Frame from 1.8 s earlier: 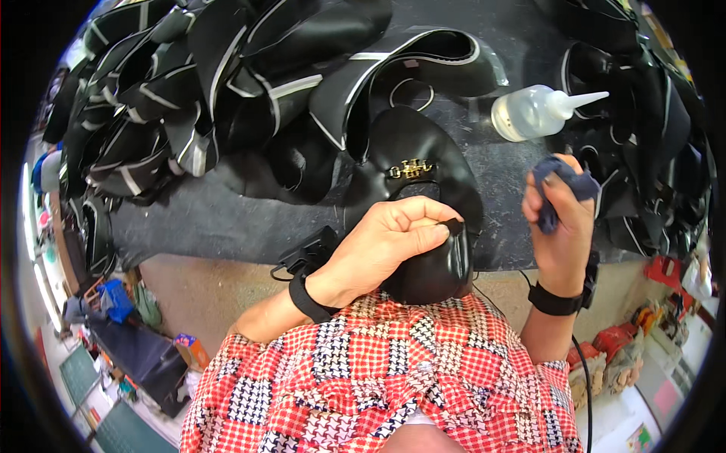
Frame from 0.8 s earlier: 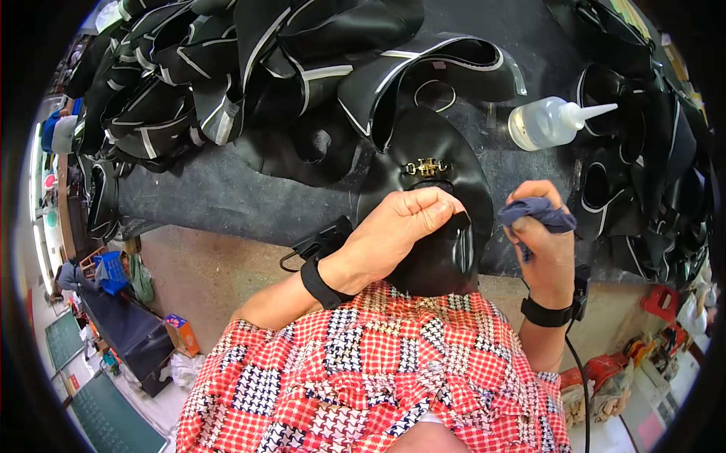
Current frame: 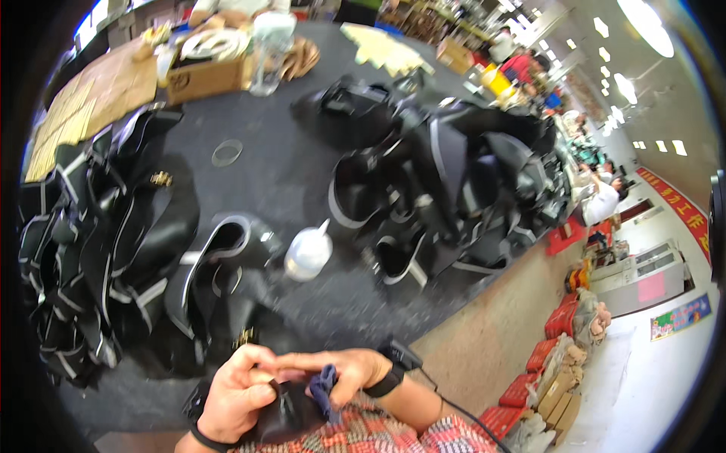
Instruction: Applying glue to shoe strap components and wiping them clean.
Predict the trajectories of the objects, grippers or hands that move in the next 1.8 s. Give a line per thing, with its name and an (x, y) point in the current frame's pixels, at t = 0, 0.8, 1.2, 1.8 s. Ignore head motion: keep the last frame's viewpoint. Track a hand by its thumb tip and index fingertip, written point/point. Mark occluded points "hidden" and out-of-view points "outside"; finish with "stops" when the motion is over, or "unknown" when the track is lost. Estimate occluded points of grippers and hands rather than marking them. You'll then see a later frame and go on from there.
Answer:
black shoe upper with grey trim: (213, 263) (213, 263) (213, 263) (232, 257)
dark blue wiping cloth: (324, 391) hidden hidden (230, 336)
left hand: (273, 394)/(270, 362) (207, 391)/(207, 382) (222, 354)/(202, 328) (205, 340)/(200, 325)
right hand: (340, 409)/(265, 372) (482, 94)/(476, 85) unknown

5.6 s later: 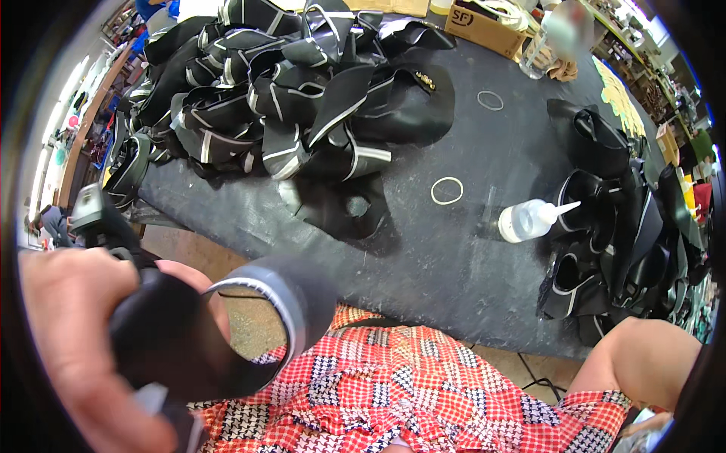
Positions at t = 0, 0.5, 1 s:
black shoe upper with grey trim: hidden (395, 242) (379, 187)

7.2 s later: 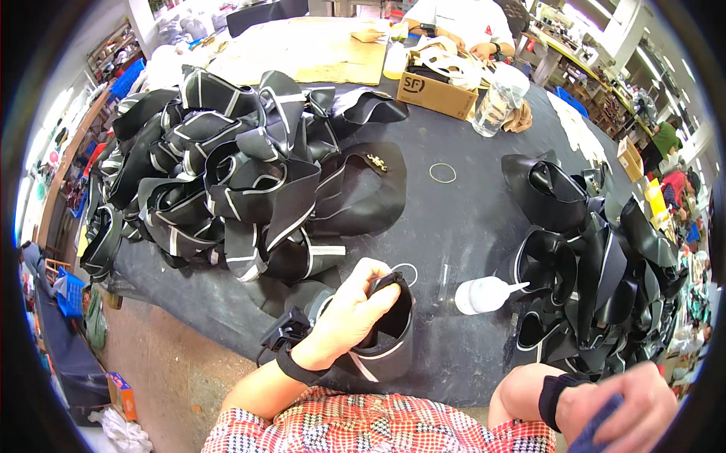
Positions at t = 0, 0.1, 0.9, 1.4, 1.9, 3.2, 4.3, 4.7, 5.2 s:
black shoe upper with grey trim: (377, 335) (375, 340) (376, 352) (379, 348) (381, 351) (378, 355) (362, 351) (359, 351) (363, 355)
clear plastic glue bottle: (484, 294) (484, 294) (484, 294) (487, 286) (477, 284) (474, 276) (484, 267) stops
dark blue wiping cloth: hidden (569, 391) (422, 362) (485, 332) (482, 325) (477, 314) hidden hidden (403, 339)
left hand: (391, 290)/(388, 281) (391, 295)/(386, 289) (388, 322)/(393, 321) (398, 325)/(397, 323) (403, 330)/(400, 324) (402, 340)/(401, 333) (387, 327)/(390, 326) (386, 333)/(385, 329) (394, 343)/(394, 332)

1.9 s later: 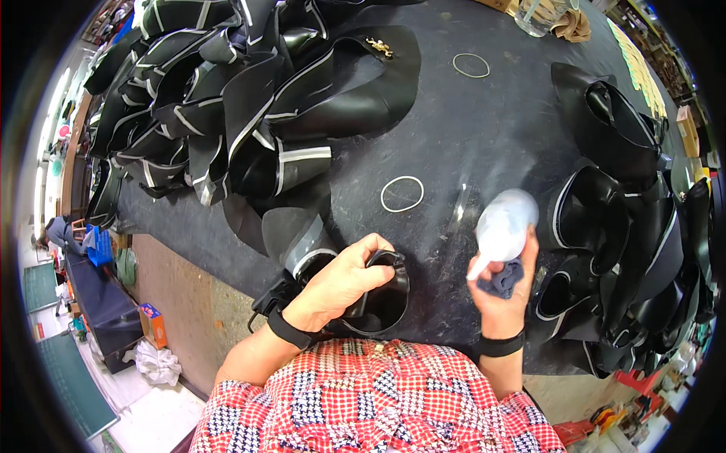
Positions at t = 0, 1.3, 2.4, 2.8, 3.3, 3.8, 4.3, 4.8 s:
black shoe upper with grey trim: (363, 294) (355, 301) (339, 291) (337, 290) (339, 298) (348, 297) stops
clear plastic glue bottle: (505, 228) (502, 215) (519, 201) stops
dark blue wiping cloth: (503, 279) (497, 268) hidden hidden (391, 285) (409, 267) (393, 266) (399, 268)
left hand: (395, 270)/(394, 261) (388, 287)/(390, 275) (375, 263)/(380, 262) (375, 269)/(375, 264) (381, 286)/(386, 270) (382, 282)/(388, 268) (384, 282)/(396, 269) (385, 281)/(399, 272)
right hand: (532, 228)/(501, 218) (529, 219)/(504, 199) (388, 297)/(388, 287) (385, 302)/(390, 284) (380, 293)/(386, 272) (399, 267)/(415, 255) (384, 264)/(388, 249) (401, 264)/(407, 244)

